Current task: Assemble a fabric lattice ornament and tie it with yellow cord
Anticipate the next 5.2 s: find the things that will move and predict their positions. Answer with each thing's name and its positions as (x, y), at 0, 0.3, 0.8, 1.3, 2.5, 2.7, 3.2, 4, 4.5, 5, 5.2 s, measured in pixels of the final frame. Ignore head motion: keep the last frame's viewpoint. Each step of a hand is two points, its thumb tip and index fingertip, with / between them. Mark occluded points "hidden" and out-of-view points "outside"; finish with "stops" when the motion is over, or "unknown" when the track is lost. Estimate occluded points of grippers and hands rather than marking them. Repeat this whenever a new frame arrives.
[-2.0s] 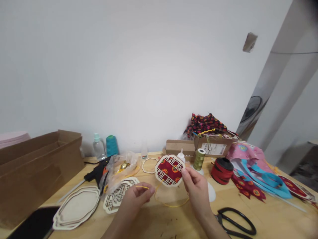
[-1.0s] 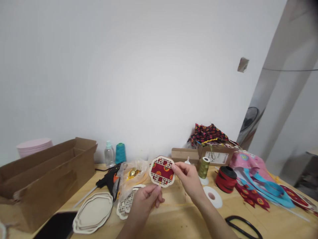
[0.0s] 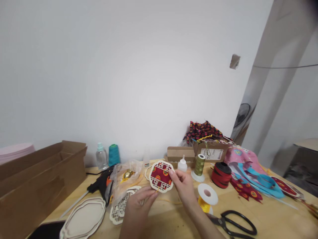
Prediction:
wooden lattice ornament with red fabric: (161, 176) (161, 176) (155, 195) (157, 210) (158, 217) stops
length of yellow cord: hidden hidden (169, 215) (172, 212) (171, 227) (171, 228) outside outside stops
left hand: (158, 192)/(161, 190) (156, 193)/(159, 189) (152, 185)/(146, 173) (158, 198)/(157, 187) (157, 189)/(158, 187) (156, 189)/(157, 185) (153, 187)/(158, 182) (153, 185)/(160, 184) (164, 195)/(166, 206) (163, 198)/(159, 204) (164, 196)/(165, 201)
right hand: (169, 170)/(167, 180) (169, 170)/(168, 180) (161, 184)/(163, 194) (180, 161)/(163, 174) (158, 186)/(153, 184) (156, 189)/(152, 188) (153, 191)/(149, 191) (157, 184)/(153, 194) (160, 178)/(157, 183) (161, 178)/(158, 183) (162, 178)/(161, 184)

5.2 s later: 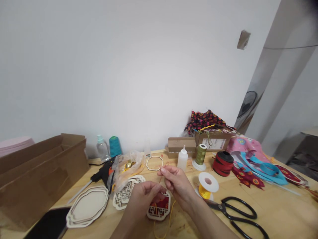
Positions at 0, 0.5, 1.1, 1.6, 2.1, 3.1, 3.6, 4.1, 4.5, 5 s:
wooden lattice ornament with red fabric: (159, 204) (159, 204) (159, 204) (159, 204) (159, 204) (161, 202) (164, 210) (160, 192) (154, 194) (147, 181)
length of yellow cord: (160, 236) (161, 237) outside (160, 238) outside (162, 237) (170, 233) (171, 232) (162, 228) (153, 196)
needle with thin red thread loop: (160, 181) (162, 179) (156, 182) hidden hidden hidden hidden hidden hidden (175, 182)
left hand: (164, 185)/(165, 189) (159, 185)/(158, 188) (153, 184)/(157, 186) (153, 184)/(156, 187) (155, 184)/(159, 188) (160, 200)/(158, 182) (160, 196)/(157, 196) (160, 184)/(155, 174) (153, 180)/(152, 174) (143, 177)/(147, 168)
right hand: (161, 168)/(160, 173) (165, 165)/(166, 157) (157, 182)/(155, 189) (153, 189)/(150, 178) (156, 185)/(152, 184) (169, 182)/(167, 184) (166, 185)/(165, 188) (162, 173)/(164, 177) (176, 180)/(172, 184) (181, 174)/(181, 185)

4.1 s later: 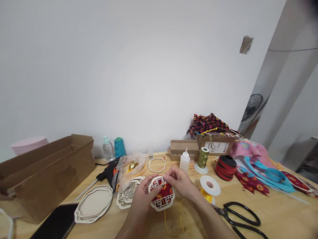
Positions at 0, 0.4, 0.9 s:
wooden lattice ornament with red fabric: (161, 193) (156, 195) (150, 182)
length of yellow cord: (172, 233) (163, 229) (155, 197)
left hand: (162, 185)/(157, 176) (155, 182)/(154, 175) (146, 178)/(150, 170)
right hand: (164, 175)/(166, 179) (178, 183)/(174, 186) (182, 176)/(182, 187)

